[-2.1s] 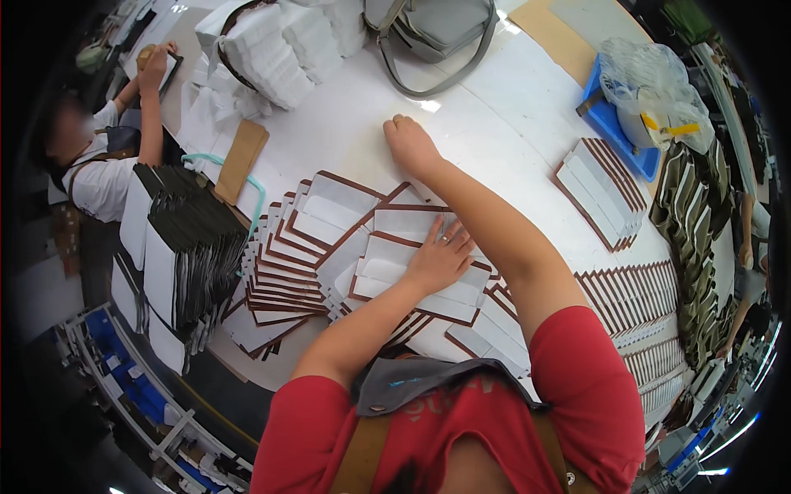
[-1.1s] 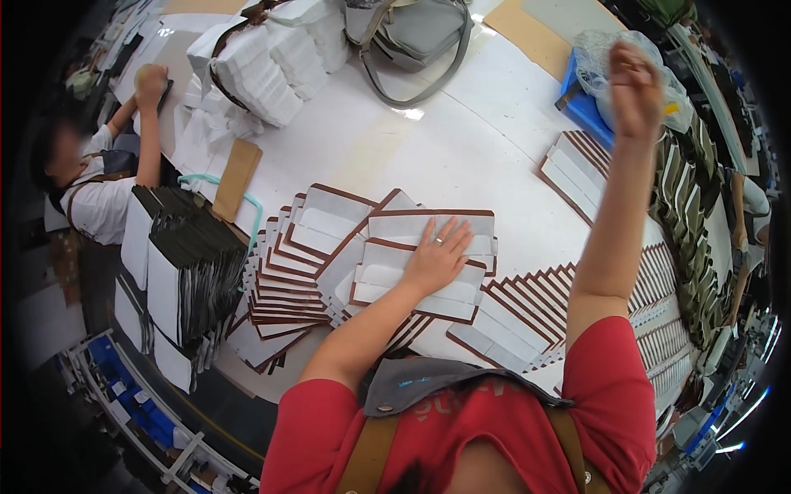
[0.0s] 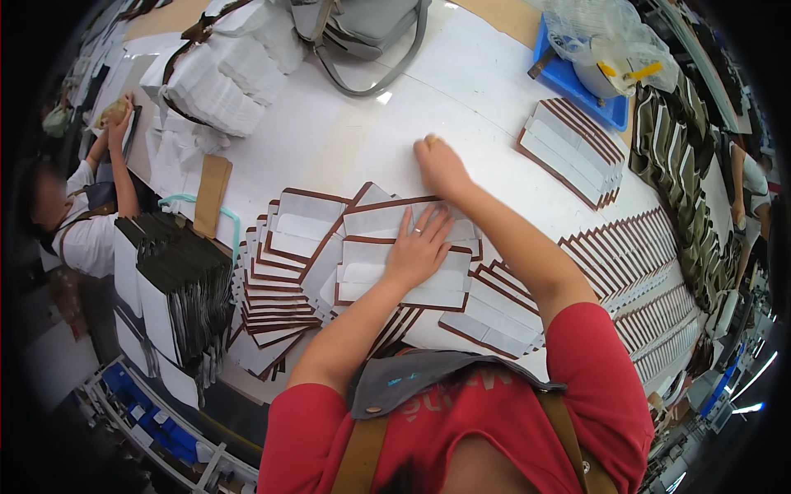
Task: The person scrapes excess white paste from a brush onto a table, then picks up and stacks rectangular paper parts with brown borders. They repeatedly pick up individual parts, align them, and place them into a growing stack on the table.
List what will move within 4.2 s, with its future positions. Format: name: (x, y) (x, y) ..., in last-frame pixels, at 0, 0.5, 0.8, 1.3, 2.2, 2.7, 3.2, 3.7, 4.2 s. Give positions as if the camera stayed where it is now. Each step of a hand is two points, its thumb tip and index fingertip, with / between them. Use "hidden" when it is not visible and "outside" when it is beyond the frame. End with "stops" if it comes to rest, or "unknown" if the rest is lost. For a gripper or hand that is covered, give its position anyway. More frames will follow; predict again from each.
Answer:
small yellowish rubber lump: (431, 140) (437, 111) (451, 112) (495, 94) (467, 82) (432, 131) (497, 113) (487, 124) hidden
right hand: (429, 158)/(425, 150) (429, 133)/(427, 124) (444, 133)/(444, 125) (478, 112)/(479, 105) (453, 98)/(453, 95) (429, 150)/(429, 144) (487, 127)/(488, 123) (476, 143)/(477, 136) (419, 165)/(418, 150)

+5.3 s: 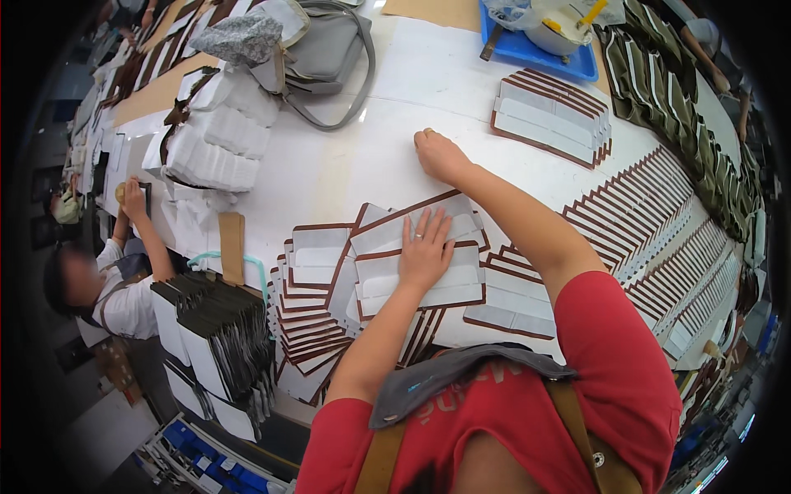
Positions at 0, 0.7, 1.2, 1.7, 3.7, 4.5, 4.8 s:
small yellowish rubber lump: (428, 131) (337, 176) (329, 195) (321, 180) hidden (256, 208) (293, 183)
right hand: (426, 154)/(425, 149) (348, 194)/(342, 190) (339, 211)/(336, 209) (321, 196)/(322, 193) (301, 177)/(296, 171) (270, 225)/(265, 221) (299, 203)/(297, 198)

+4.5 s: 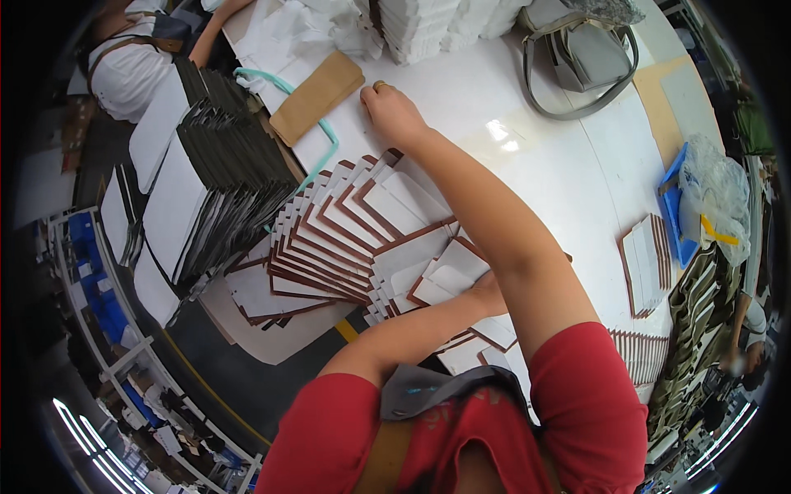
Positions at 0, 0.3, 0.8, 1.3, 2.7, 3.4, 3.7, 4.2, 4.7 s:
small yellowish rubber lump: (378, 85) (445, 104) (431, 114) hidden hidden (608, 218) (621, 206) (629, 215) (560, 208)
left hand: (536, 283)/(542, 264) (531, 287)/(544, 270) (530, 289)/(540, 272) (528, 289)/(540, 269) (520, 285)/(535, 268) stops
right hand: (374, 115)/(372, 106) (431, 126)/(432, 120) (428, 134)/(424, 128) (666, 145)/(662, 143) (624, 194)/(625, 191) (590, 228)/(593, 220) (600, 212)/(603, 206) (612, 221)/(613, 217) (554, 222)/(555, 215)

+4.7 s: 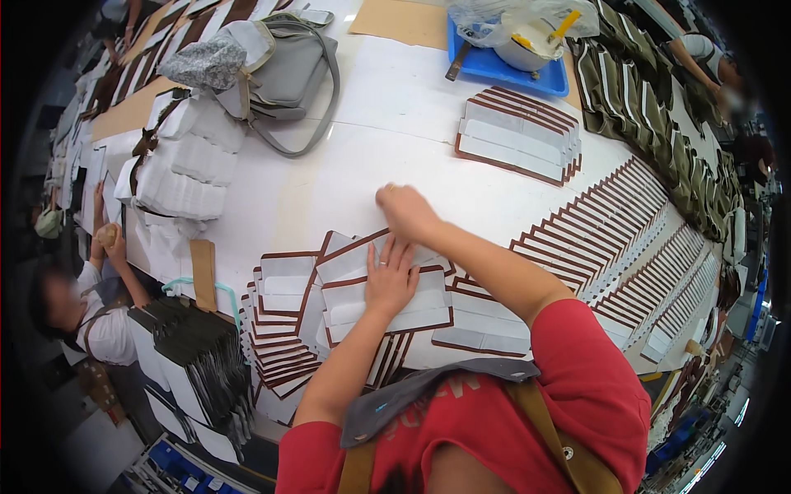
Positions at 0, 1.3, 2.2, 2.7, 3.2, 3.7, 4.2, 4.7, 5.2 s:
small yellowish rubber lump: (389, 186) hidden (379, 177) (372, 153) hidden hidden hidden hidden hidden
white panel with brown border: (388, 304) (388, 304) (388, 304) (388, 304) (388, 304) (392, 303) (379, 270) stops
white panel with brown border: (377, 257) (377, 257) (377, 257) (377, 257) (377, 257) (377, 257) (377, 257) (372, 234) (371, 233)
left hand: (414, 267)/(411, 244) (418, 267)/(415, 243) (414, 265)/(411, 241) (417, 263)/(413, 240) (398, 263)/(397, 244) (385, 288)/(386, 276) (325, 273)/(317, 268) (329, 267)/(317, 265) (326, 265)/(316, 258)
right hand: (395, 200)/(391, 195) (426, 115)/(423, 111) (379, 187)/(376, 184) (370, 176)/(369, 171) (549, 407)/(550, 405) (449, 290)/(448, 273) (428, 237)/(432, 237) (427, 232)/(435, 232) (428, 232)/(434, 229)

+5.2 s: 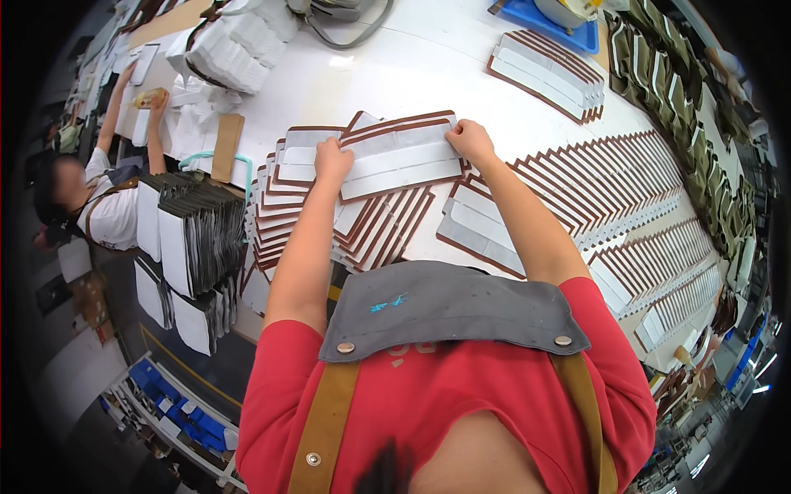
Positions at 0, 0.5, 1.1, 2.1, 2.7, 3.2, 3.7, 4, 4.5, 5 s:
white panel with brown border: (399, 161) (399, 158) (397, 161) (413, 153) (441, 134) (452, 109) (480, 85) (495, 94) (500, 103) (517, 87)
white panel with brown border: (397, 126) (396, 123) (393, 125) (419, 112) (451, 91) (460, 71) (489, 51) (506, 47) (524, 62) (540, 58)
left hand: (347, 152)/(339, 146) (347, 154)/(341, 149) (349, 153)/(336, 144) (359, 137)/(359, 134) (382, 118)/(376, 114) (387, 104)/(371, 93) (431, 188)/(433, 172) (393, 96)/(407, 96) (435, 75)/(436, 75) (469, 56)/(468, 59)
right hand: (450, 137)/(457, 137) (450, 133)/(464, 120) (451, 136)/(460, 127) (461, 132)/(459, 127) (494, 112)/(495, 109) (498, 99)/(498, 95) (527, 81)/(525, 73) (557, 82)/(556, 76) (561, 105)/(558, 104) (569, 97)/(565, 103)

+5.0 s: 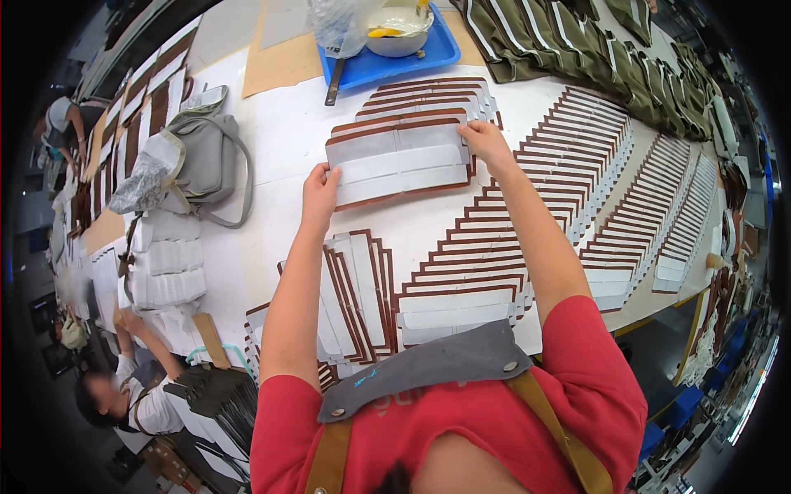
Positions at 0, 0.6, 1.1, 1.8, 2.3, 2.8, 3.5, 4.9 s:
white panel with thin brown edge: hidden hidden hidden hidden hidden (365, 373) (365, 373) (358, 388)
left hand: (337, 169)/(340, 168) (346, 159)/(342, 160) (352, 158)/(345, 160) (350, 161)/(342, 156) (350, 160)/(346, 154) (318, 299)/(305, 288) (342, 347)/(323, 333) (354, 402)/(344, 393)
right hand: (456, 130)/(458, 139) (461, 125)/(466, 130) (463, 122)/(470, 126) (463, 121)/(470, 127) (469, 118)/(477, 119) (383, 226)/(387, 216) (344, 250)/(349, 229) (334, 265)/(330, 249)

